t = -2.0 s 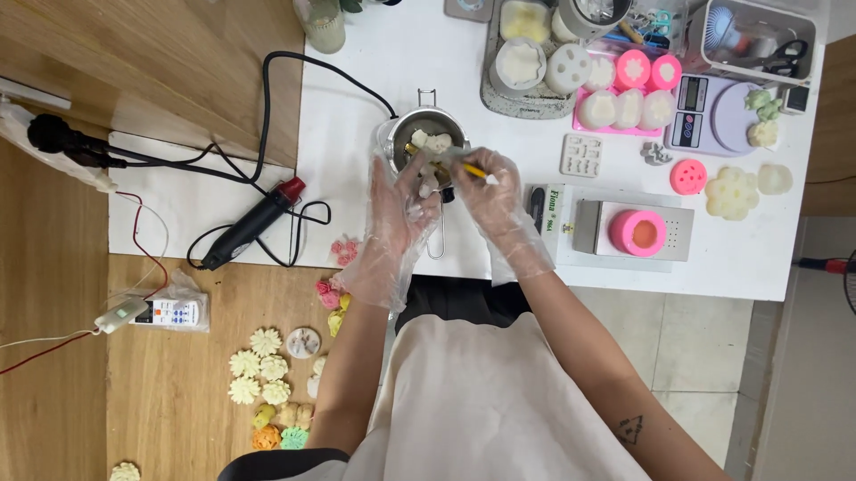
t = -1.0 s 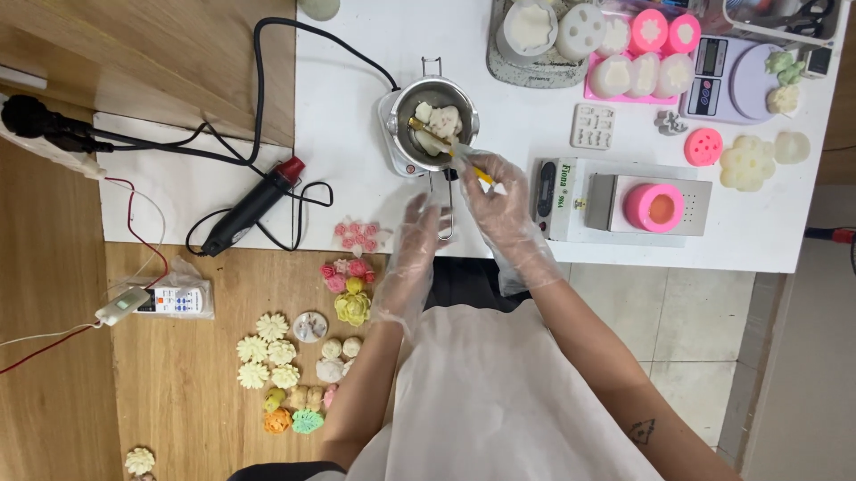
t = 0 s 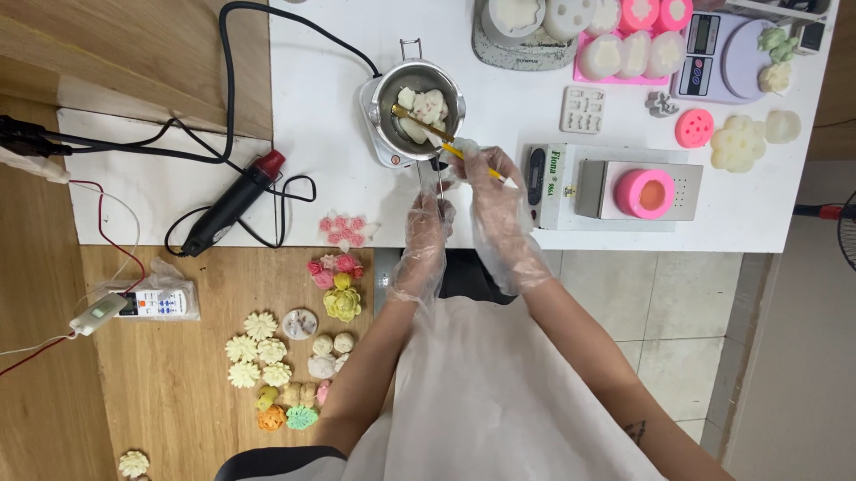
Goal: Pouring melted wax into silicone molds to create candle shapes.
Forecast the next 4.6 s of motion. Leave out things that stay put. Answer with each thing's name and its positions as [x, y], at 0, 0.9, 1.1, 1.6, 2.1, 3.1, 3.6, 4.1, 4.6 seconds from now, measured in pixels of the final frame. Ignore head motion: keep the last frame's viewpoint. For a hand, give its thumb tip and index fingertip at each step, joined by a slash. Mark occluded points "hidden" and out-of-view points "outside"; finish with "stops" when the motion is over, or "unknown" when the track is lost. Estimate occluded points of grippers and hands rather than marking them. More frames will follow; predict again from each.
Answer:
yellow sculpting tool with white tips: [481, 167] [511, 208] [579, 219] [788, 204] [793, 168] [794, 167] [783, 170] [782, 174] [780, 177]
steel melting pot with wire handle: [416, 108] [421, 106] [415, 98] [438, 97] stops
left hand: [432, 189]/[451, 188] [437, 185]/[456, 186] [435, 181]/[451, 180] [458, 210]/[411, 204] [642, 243]/[622, 216] [640, 249]/[623, 222] stops
right hand: [463, 156]/[461, 164] [530, 198]/[509, 201] [590, 211]/[574, 212] [802, 189]/[787, 190] [789, 162]/[756, 172] [791, 163]/[765, 177] [781, 167]/[759, 179] stops

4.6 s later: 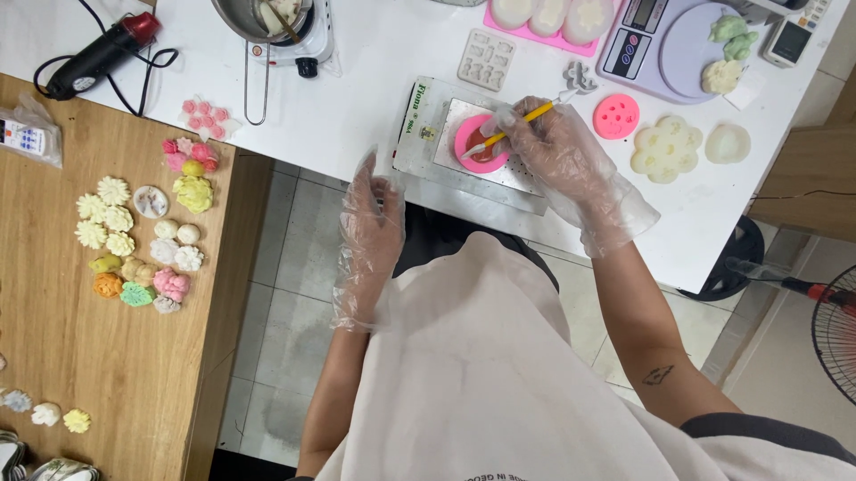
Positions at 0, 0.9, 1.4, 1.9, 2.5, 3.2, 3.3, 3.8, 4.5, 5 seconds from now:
yellow sculpting tool with white tips: [518, 126] [528, 116] [553, 93] [523, 85] [304, 40] [281, 64] [279, 67] [356, 76] [502, 152] [447, 178]
steel melting pot with wire handle: [262, 4] [262, 4] [262, 4] [262, 4] outside outside outside outside outside outside
left hand: [394, 186]/[372, 152] [396, 187]/[376, 149] [397, 186]/[377, 149] [367, 171]/[341, 136] [245, 82]/[254, 79] [273, 76]/[280, 68] [270, 74]/[284, 71] [225, 48]/[204, 31] [353, 116]/[355, 65] [357, 138]/[365, 86]
right hand: [507, 113]/[504, 132] [519, 104]/[517, 119] [543, 83]/[539, 94] [525, 65]/[520, 82] [301, 23]/[294, 34] [272, 54]/[269, 31] [270, 57]/[269, 36] [347, 63]/[355, 65] [508, 134]/[499, 136] [435, 149]/[439, 160]

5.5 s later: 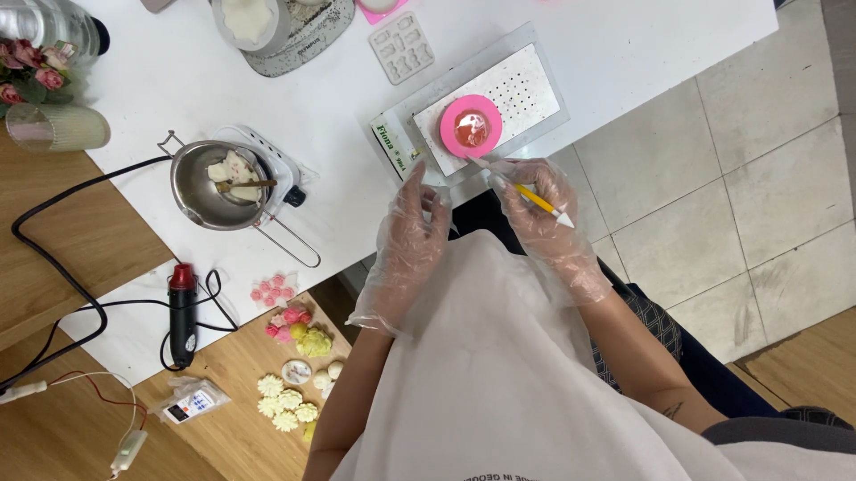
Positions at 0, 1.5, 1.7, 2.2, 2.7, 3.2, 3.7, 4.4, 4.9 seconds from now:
yellow sculpting tool with white tips: [527, 194] [532, 197] [529, 196] [533, 195] [551, 180] [558, 74] [556, 80] [548, 106] [556, 101]
right hand: [499, 181]/[511, 183] [502, 181]/[511, 178] [503, 182]/[513, 179] [508, 179]/[519, 177] [522, 160]/[531, 163] [543, 68]/[535, 79] [541, 73]/[533, 86] [531, 95]/[524, 112] [539, 90]/[529, 107]

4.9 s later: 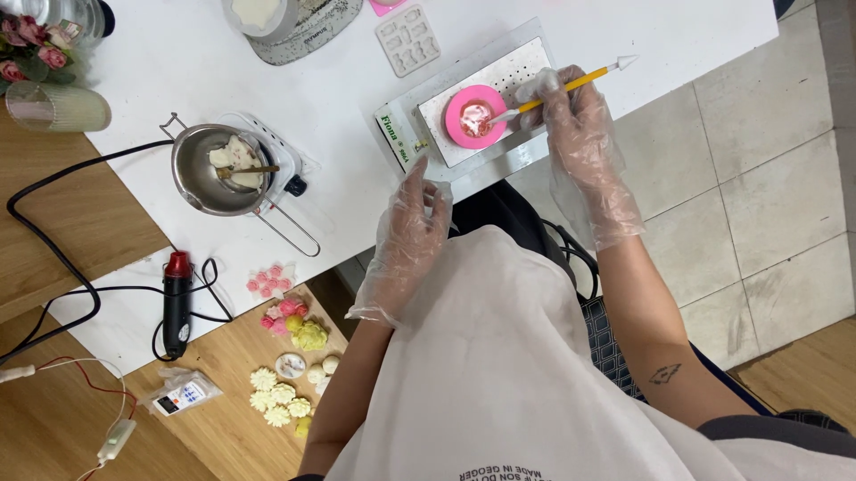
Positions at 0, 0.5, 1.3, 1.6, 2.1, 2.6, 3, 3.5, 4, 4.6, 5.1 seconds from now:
yellow sculpting tool with white tips: [562, 90] [560, 95] [545, 98] [545, 98] [543, 101] [546, 103] [545, 102] [596, 85] [571, 90] [585, 87] [549, 113]
right hand: [546, 78]/[534, 95] [542, 82]/[535, 100] [523, 86]/[518, 107] [521, 88]/[519, 106] [523, 90]/[520, 103] [524, 90]/[518, 105] [527, 92]/[523, 103] [570, 73]/[565, 93] [547, 79]/[548, 98] [563, 77]/[556, 90] [560, 93]/[554, 106]

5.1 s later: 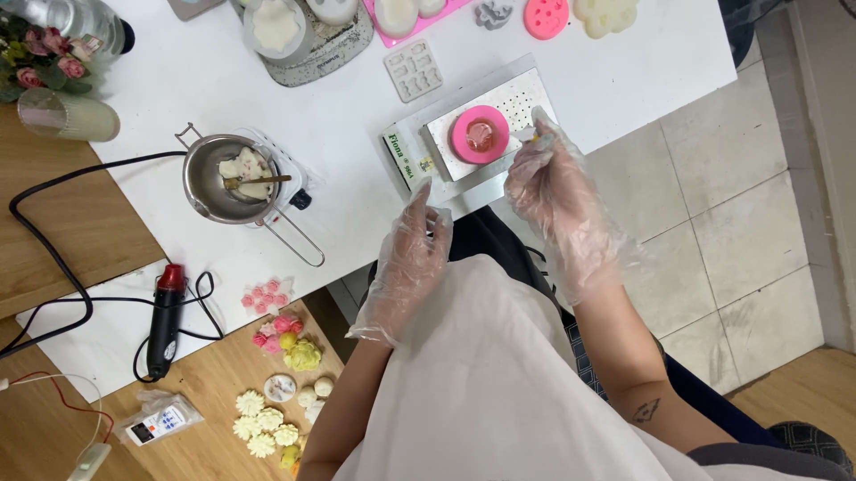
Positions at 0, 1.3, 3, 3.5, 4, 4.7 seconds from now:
yellow sculpting tool with white tips: [538, 136] [320, 226] outside outside outside outside
steel melting pot with wire handle: [230, 179] [245, 182] [251, 142] stops
left hand: [442, 225]/[427, 181] [316, 250]/[326, 235] unknown
right hand: [547, 118]/[542, 130] [308, 217]/[313, 214] outside/[653, 22] outside outside outside

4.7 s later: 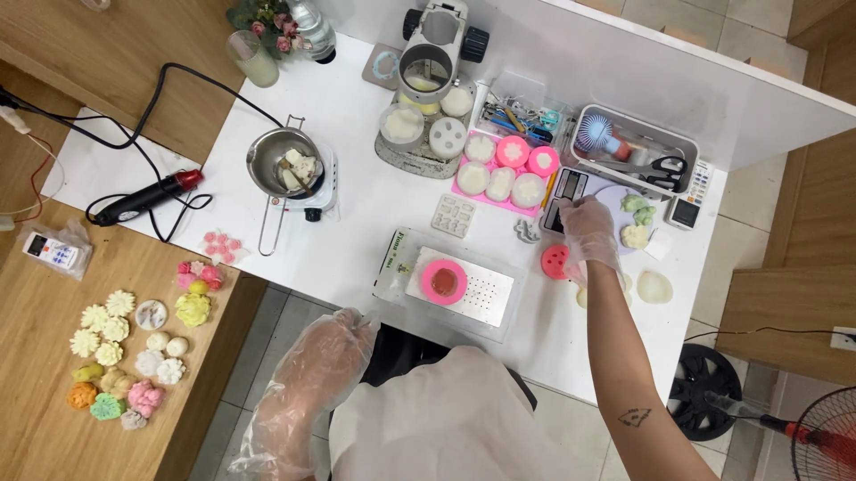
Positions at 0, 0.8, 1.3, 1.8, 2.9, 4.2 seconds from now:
left hand: [366, 335]/[355, 350] [285, 260]/[283, 270] [263, 258]/[263, 266] [297, 321]/[294, 322] [457, 380]/[441, 313] outside

